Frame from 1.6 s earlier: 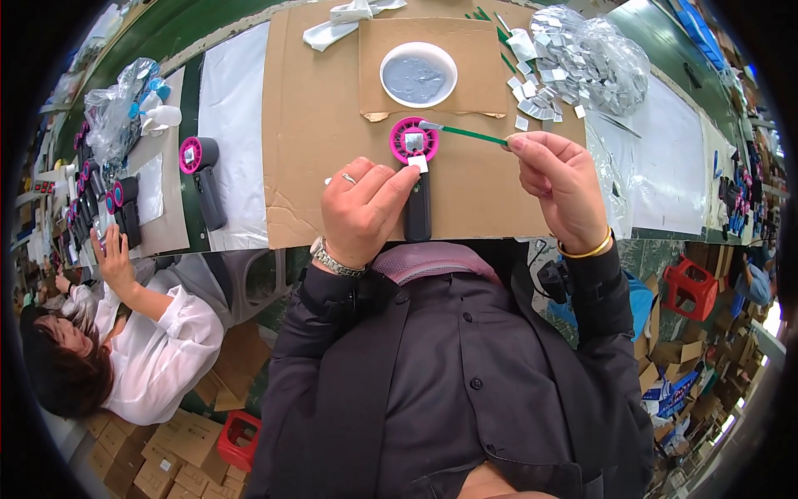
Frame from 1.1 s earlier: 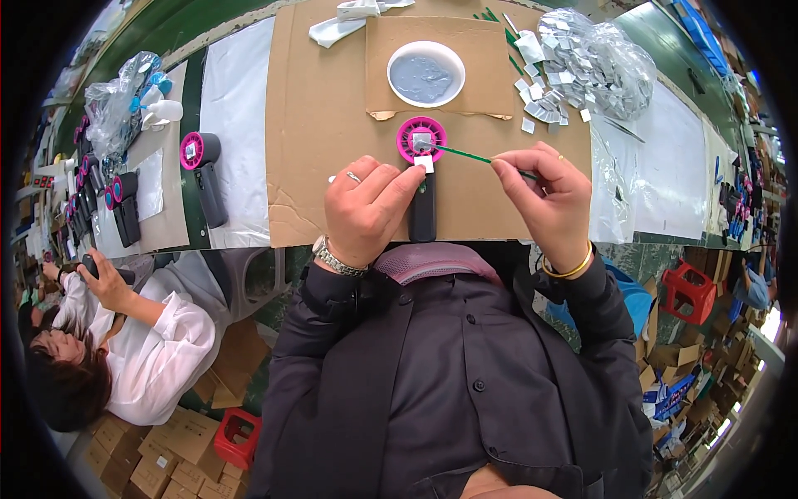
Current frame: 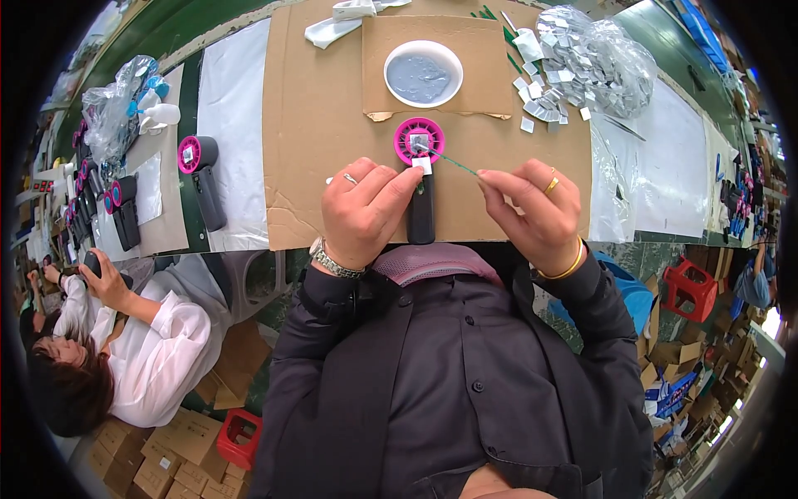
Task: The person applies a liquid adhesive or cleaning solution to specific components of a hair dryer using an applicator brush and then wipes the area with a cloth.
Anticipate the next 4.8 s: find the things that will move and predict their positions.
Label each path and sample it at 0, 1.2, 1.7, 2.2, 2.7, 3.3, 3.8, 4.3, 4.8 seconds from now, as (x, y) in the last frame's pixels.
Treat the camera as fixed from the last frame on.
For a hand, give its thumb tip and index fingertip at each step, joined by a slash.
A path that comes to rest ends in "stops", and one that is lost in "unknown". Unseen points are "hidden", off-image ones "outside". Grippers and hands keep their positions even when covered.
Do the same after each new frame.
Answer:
green applicator stick: (464, 168) (468, 188) (492, 165) (437, 104) stops
small silver square plate: (526, 125) (526, 125) (526, 125) (526, 125) (524, 126) (465, 125) (419, 138) stops
left hand: (405, 184)/(415, 169) (408, 173)/(405, 165) (408, 175)/(405, 169) (407, 178)/(403, 171) (399, 179)/(393, 171) (409, 178)/(392, 137) (411, 174)/(398, 114) (411, 172)/(406, 113) (414, 168)/(412, 114)
right hand: (492, 183)/(488, 173) (502, 208)/(487, 203) (509, 180)/(514, 166) (504, 101)/(506, 93) (530, 129)/(532, 122) (485, 126)/(484, 115) (431, 130)/(430, 122) (430, 133)/(426, 128) (429, 128)/(436, 127)

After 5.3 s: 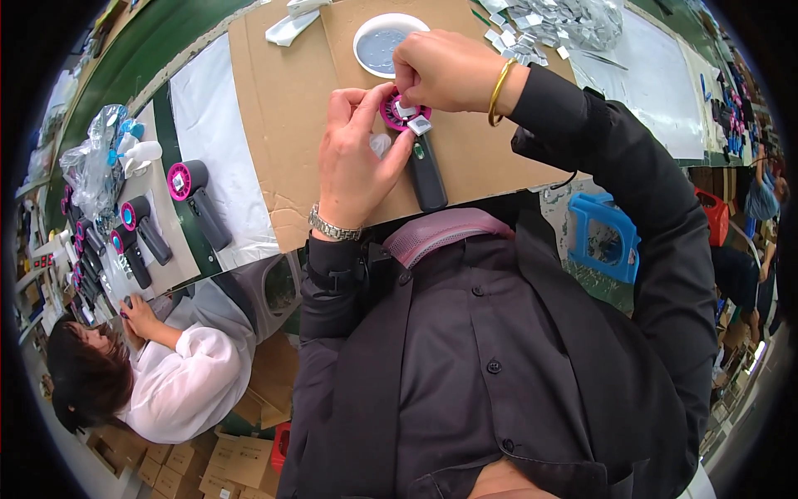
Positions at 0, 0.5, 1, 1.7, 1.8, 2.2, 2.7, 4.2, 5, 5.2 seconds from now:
white square wired chip: (420, 125) (420, 125) (420, 125) (420, 125) (420, 125) (418, 131) (416, 128) (401, 116) stops
left hand: (409, 136)/(395, 88) (410, 136)/(397, 91) (388, 143)/(381, 93) (394, 141)/(387, 90) (393, 143)/(383, 88) (393, 147)/(381, 88) (398, 147)/(386, 91) (398, 136)/(390, 90) stops
right hand: (408, 99)/(419, 87) (408, 107)/(422, 89) (390, 112)/(392, 91) (407, 80)/(420, 63) (427, 99)/(438, 80) (429, 138)/(440, 114) (428, 138)/(435, 121) (414, 123)/(399, 105) stops

